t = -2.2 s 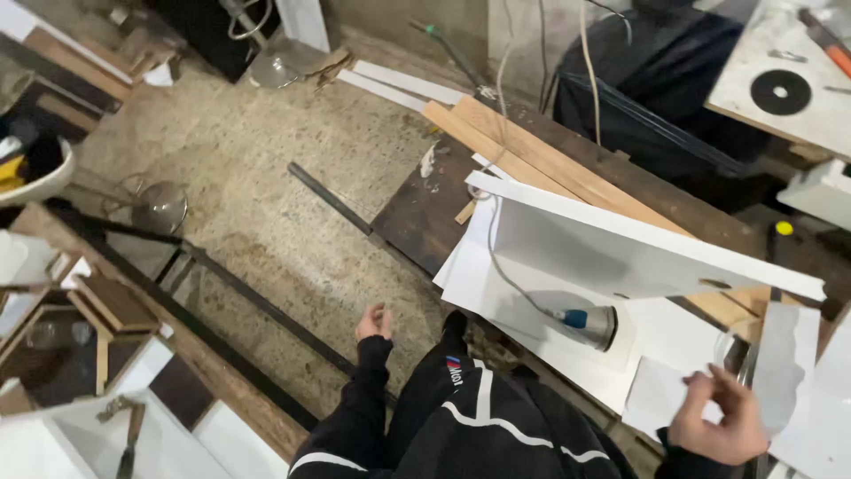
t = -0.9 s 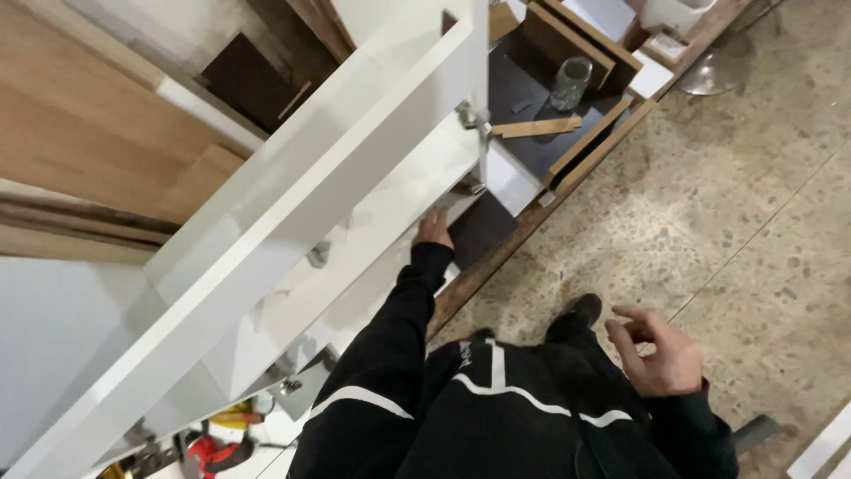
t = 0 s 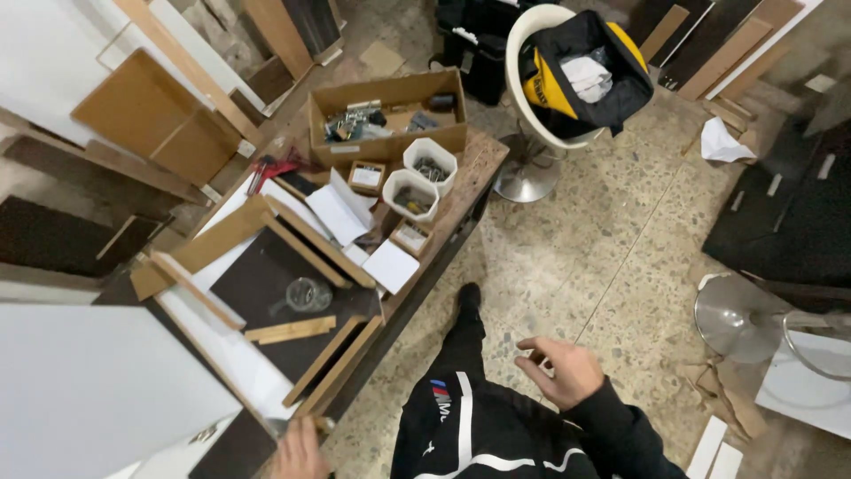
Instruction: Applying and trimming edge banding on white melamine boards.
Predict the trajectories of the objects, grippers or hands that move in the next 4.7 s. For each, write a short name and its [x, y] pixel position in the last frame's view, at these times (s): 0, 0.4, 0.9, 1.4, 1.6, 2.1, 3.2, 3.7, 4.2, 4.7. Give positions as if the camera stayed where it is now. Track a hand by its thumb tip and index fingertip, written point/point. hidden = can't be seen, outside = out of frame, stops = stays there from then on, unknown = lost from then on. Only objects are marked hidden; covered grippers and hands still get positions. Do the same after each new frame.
putty knife with wooden handle: [316, 426] [603, 168] outside outside outside outside outside outside outside outside
left hand: [304, 444]/[303, 414] [623, 179]/[627, 164] [709, 71]/[709, 68] outside outside outside outside outside outside outside
right hand: [518, 360]/[520, 344] [621, 225]/[596, 234] [825, 43]/[797, 53] outside outside outside outside outside outside outside

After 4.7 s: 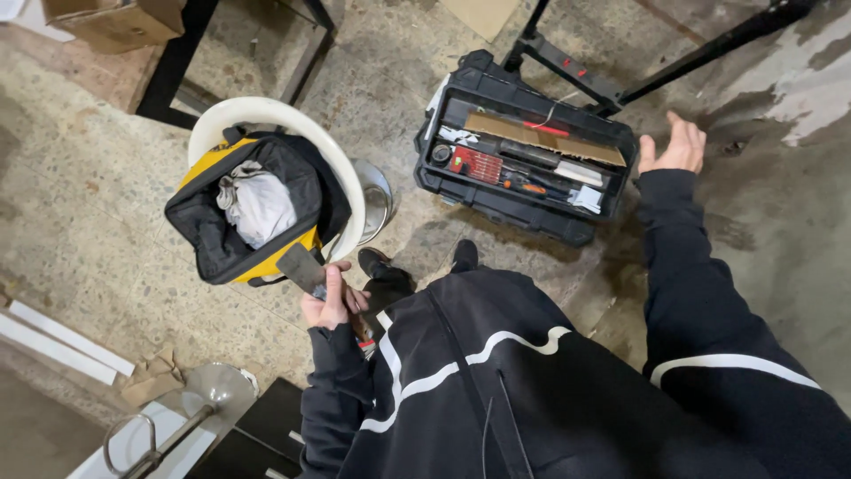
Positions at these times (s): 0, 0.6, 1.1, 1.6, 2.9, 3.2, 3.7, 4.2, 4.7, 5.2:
putty knife with wooden handle: [323, 291] [307, 313] [287, 318] [189, 253] [199, 248] [182, 251] [150, 255] [323, 268] [283, 295] [163, 252]
long brown cardboard piece: [545, 140] [545, 140] [545, 140] [545, 140] [545, 140] [545, 140] [545, 140] [540, 136] [522, 132] [290, 160]
black tool tray with hand tools: [525, 157] [525, 157] [525, 157] [525, 157] [525, 157] [525, 157] [525, 157] [521, 151] [505, 154] [289, 183]
yellow and black tool bag: [253, 208] [253, 208] [253, 208] [243, 204] [240, 201] [262, 193] [230, 139] stops
left hand: [330, 267]/[348, 266] [314, 294]/[329, 292] [295, 297]/[302, 295] [195, 253]/[185, 252] [207, 248]/[199, 245] [237, 230]/[230, 238] [167, 243]/[157, 249] [328, 262]/[317, 245] [286, 290]/[271, 276] [168, 239]/[188, 242]
right hand: [649, 141]/[670, 116] [522, 174]/[525, 155] [492, 186]/[495, 170] [245, 220]/[245, 208] [299, 192]/[319, 161] [330, 200]/[354, 186] [494, 213]/[523, 173] [533, 160]/[537, 131] [502, 155]/[509, 142] [271, 184]/[257, 173]

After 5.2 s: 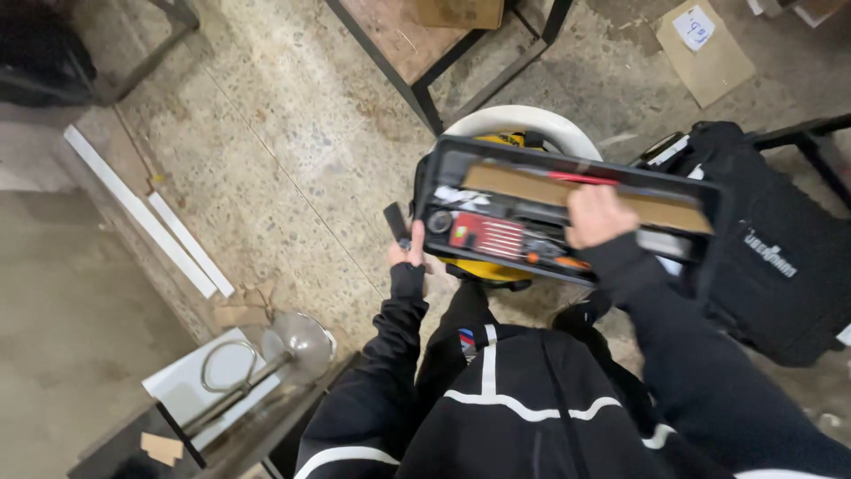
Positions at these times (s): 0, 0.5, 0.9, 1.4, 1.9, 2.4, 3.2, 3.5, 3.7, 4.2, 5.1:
putty knife with wooden handle: [402, 236] [374, 237] [389, 252] [711, 291] outside outside [636, 299] [309, 262] [170, 267] [100, 162] outside
long brown cardboard piece: [585, 198] [521, 195] [522, 193] [522, 193] [522, 193] [522, 193] [522, 193] [522, 193] [522, 193] hidden hidden
black tool tray with hand tools: [569, 218] [504, 210] [507, 206] [507, 206] [507, 206] [507, 206] [507, 206] [507, 206] [507, 206] hidden hidden
black toolbox lid: [769, 246] [769, 246] [769, 246] [773, 245] outside outside outside hidden hidden hidden hidden
small brown sanding block: hidden hidden hidden hidden [825, 312] [729, 304] [792, 278] [466, 223] [334, 217] [88, 42] outside
left hand: [417, 226]/[422, 232] [397, 234]/[385, 243] [399, 246]/[379, 232] [695, 290]/[718, 265] [784, 195]/outside [804, 211]/outside [652, 305]/[657, 281] [348, 251]/[358, 235] [208, 250]/[220, 236] [104, 156]/[112, 145] outside
right hand: [578, 222]/[581, 210] [543, 241]/[563, 204] [712, 299]/[704, 303] [757, 314]/[722, 312] outside [733, 307]/[735, 303] [817, 271]/[781, 251] [485, 194]/[447, 214] [354, 181]/[332, 224] [82, 25]/[98, 34] outside

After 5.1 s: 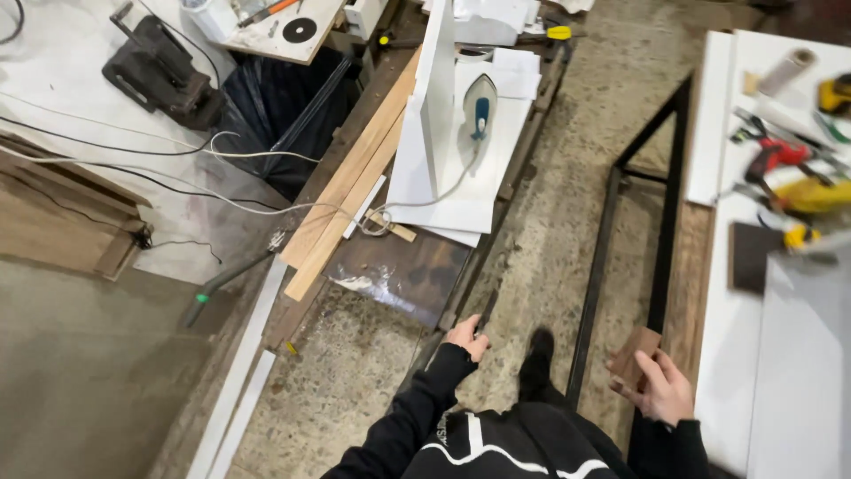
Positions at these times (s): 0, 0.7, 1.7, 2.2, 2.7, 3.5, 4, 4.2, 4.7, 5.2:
putty knife with wooden handle: [483, 319] [486, 217] [472, 166] [473, 167] [488, 200] [588, 24] [567, 38] [557, 52] [558, 74] [546, 86]
small brown sanding block: [636, 357] [596, 149] [480, 89] [474, 83] stops
white and teal clothes iron: [479, 106] [479, 106] [479, 106] [479, 106] [479, 106] [482, 117] [471, 216] [439, 275] [394, 281] [395, 267]
left hand: [485, 335]/[476, 312] [479, 233]/[475, 218] [508, 157]/[494, 155] [481, 183]/[467, 179] [499, 223]/[486, 217] [497, 111]/[471, 107] [481, 217]/[459, 214] [453, 275]/[430, 277] [409, 278]/[386, 292] [409, 262]/[397, 276]
right hand: [643, 352]/[634, 339] [593, 149]/[600, 143] [486, 91]/[480, 84] [493, 63]/[490, 57] [546, 91]/[542, 91] [578, 34]/[578, 47] [557, 47]/[558, 60] [549, 59]/[550, 72] [548, 82]/[549, 95] [539, 96]/[541, 108]

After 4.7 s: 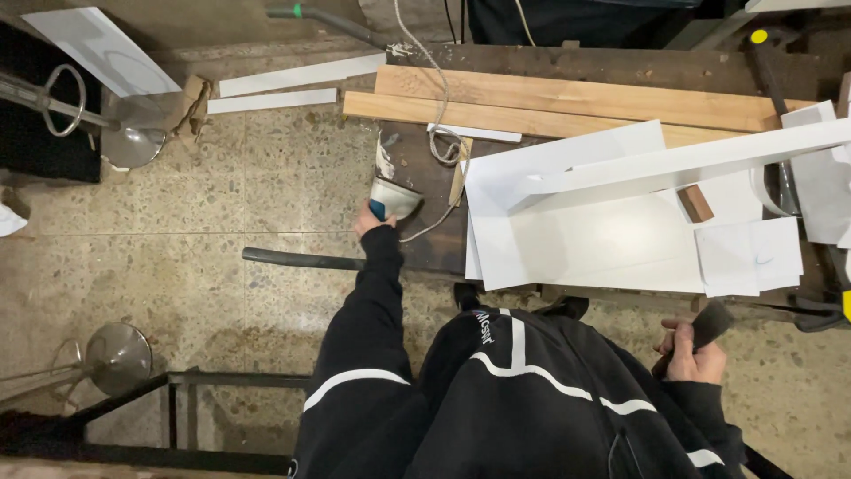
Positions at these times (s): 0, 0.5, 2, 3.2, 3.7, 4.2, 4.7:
putty knife with wooden handle: [694, 338] [669, 325] outside [730, 203] [677, 201] [686, 203] [669, 155]
white melamine board with hinge holes: [672, 169] [672, 169] [672, 169] [587, 231] [564, 245] [565, 239] [562, 235]
left hand: [396, 217]/[370, 199] [406, 213]/[385, 206] [705, 234]/[703, 235] [525, 201]/[508, 217] [514, 209]/[497, 233] [541, 195]/[525, 195] [622, 164]/[624, 140]
right hand: [684, 324]/[667, 327] [656, 316]/[642, 319] [825, 191]/[825, 164] [684, 203]/[688, 214] [645, 208]/[654, 220] [661, 216]/[674, 216] [665, 173]/[667, 159]

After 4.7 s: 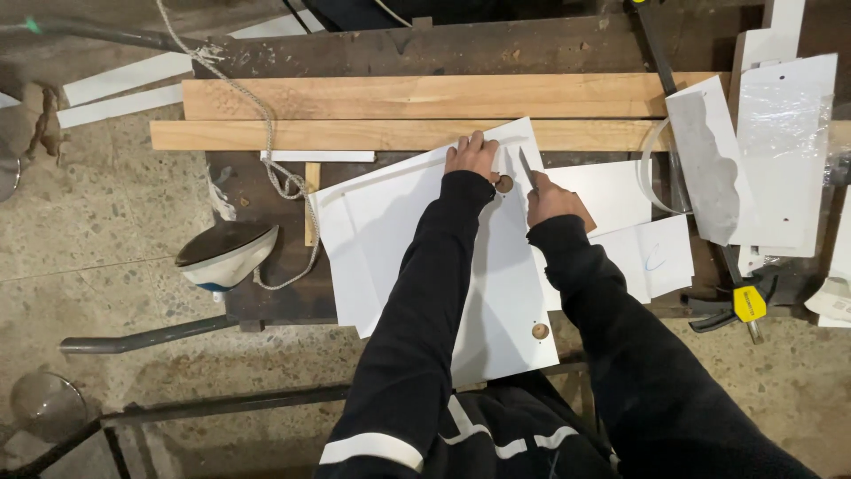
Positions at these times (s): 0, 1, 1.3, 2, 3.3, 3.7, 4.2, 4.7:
putty knife with wooden handle: [531, 178] [517, 163] [516, 159] [517, 158] [512, 147] [519, 148] [518, 146] [513, 146]
right hand: [533, 195]/[536, 176] [523, 181]/[527, 174] [522, 175]/[528, 170] [523, 174]/[527, 170] [522, 158]/[529, 155] [526, 161]/[531, 156] [523, 154]/[528, 161] [522, 152]/[525, 156]

